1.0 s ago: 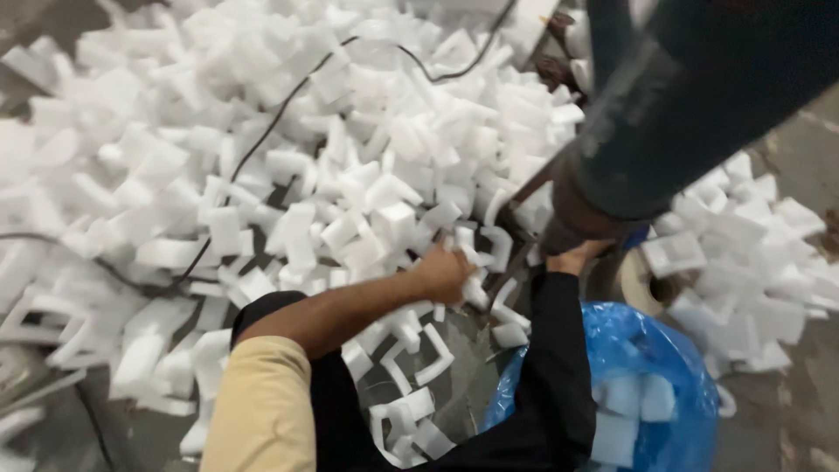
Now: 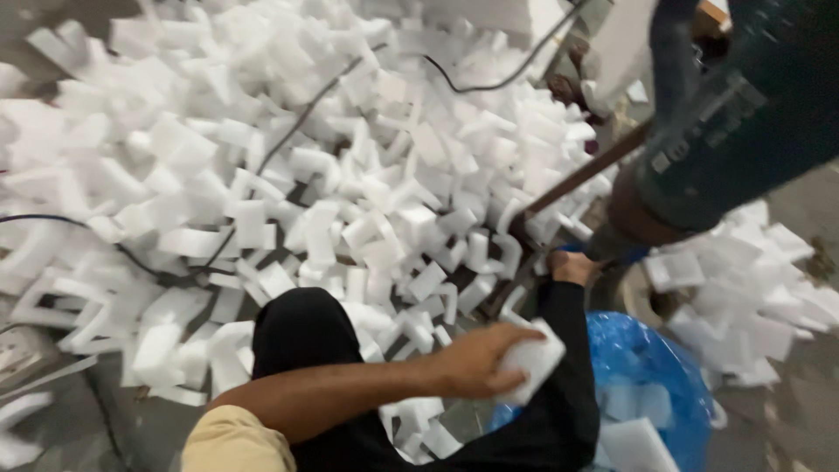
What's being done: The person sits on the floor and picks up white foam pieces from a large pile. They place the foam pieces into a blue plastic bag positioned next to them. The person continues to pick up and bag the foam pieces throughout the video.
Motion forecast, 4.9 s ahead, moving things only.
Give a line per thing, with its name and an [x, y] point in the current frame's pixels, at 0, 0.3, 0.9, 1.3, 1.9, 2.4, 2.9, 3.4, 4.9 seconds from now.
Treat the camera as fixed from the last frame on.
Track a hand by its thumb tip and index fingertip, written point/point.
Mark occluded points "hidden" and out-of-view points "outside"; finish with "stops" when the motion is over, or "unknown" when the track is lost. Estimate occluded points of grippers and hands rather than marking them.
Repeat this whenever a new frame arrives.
white foam corner piece: [532, 361] [524, 338] [501, 327] [536, 273] [503, 344] [517, 308] [544, 251] [512, 321] hidden
flat white foam piece: [637, 447] [576, 395] [532, 336] [567, 285] [525, 355] [549, 324] [567, 279] [527, 326] hidden
left hand: [522, 376]/[542, 334] [507, 338]/[524, 304] [494, 317]/[508, 280] [533, 249]/[546, 214] [494, 370]/[511, 312] [526, 282]/[534, 249] [556, 222]/[555, 192] [495, 291]/[501, 282] [495, 329]/[508, 292]
right hand: [627, 334]/[624, 324] [591, 378]/[596, 360] [544, 365]/[544, 321] [580, 305]/[552, 286] [482, 393]/[552, 330] [560, 352]/[543, 306] [587, 289]/[567, 254] [517, 353]/[533, 322] [528, 374]/[559, 351]

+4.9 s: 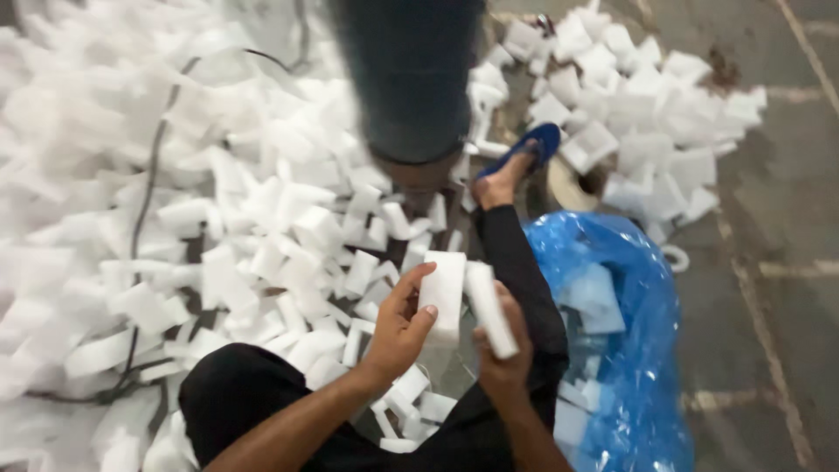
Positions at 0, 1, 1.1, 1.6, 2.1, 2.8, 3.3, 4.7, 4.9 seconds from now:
white foam corner piece: [442, 296] [445, 234] [450, 242] [461, 307] [440, 276] [440, 235] [477, 310] hidden hidden
flat white foam piece: [490, 309] [490, 220] [487, 229] [483, 308] [471, 277] [460, 234] [493, 307] hidden hidden
white foam corner piece: hidden hidden hidden hidden hidden hidden hidden [407, 408] [426, 386]
flat white foam piece: hidden hidden hidden hidden hidden hidden hidden [557, 395] [580, 361]
left hand: [431, 308]/[432, 265] [430, 215]/[433, 175] [437, 244]/[438, 200] [456, 333]/[449, 281] [423, 263]/[421, 225] [415, 216]/[415, 183] [425, 305]/[427, 300] [388, 421]/[409, 401] [409, 407]/[421, 398]
right hand: [484, 336]/[508, 299] [506, 232]/[486, 217] [503, 246]/[486, 225] [486, 327]/[501, 267] [491, 289]/[472, 262] [467, 250]/[475, 211] [516, 297]/[516, 286] [538, 404]/[584, 389] [556, 372]/[591, 363]

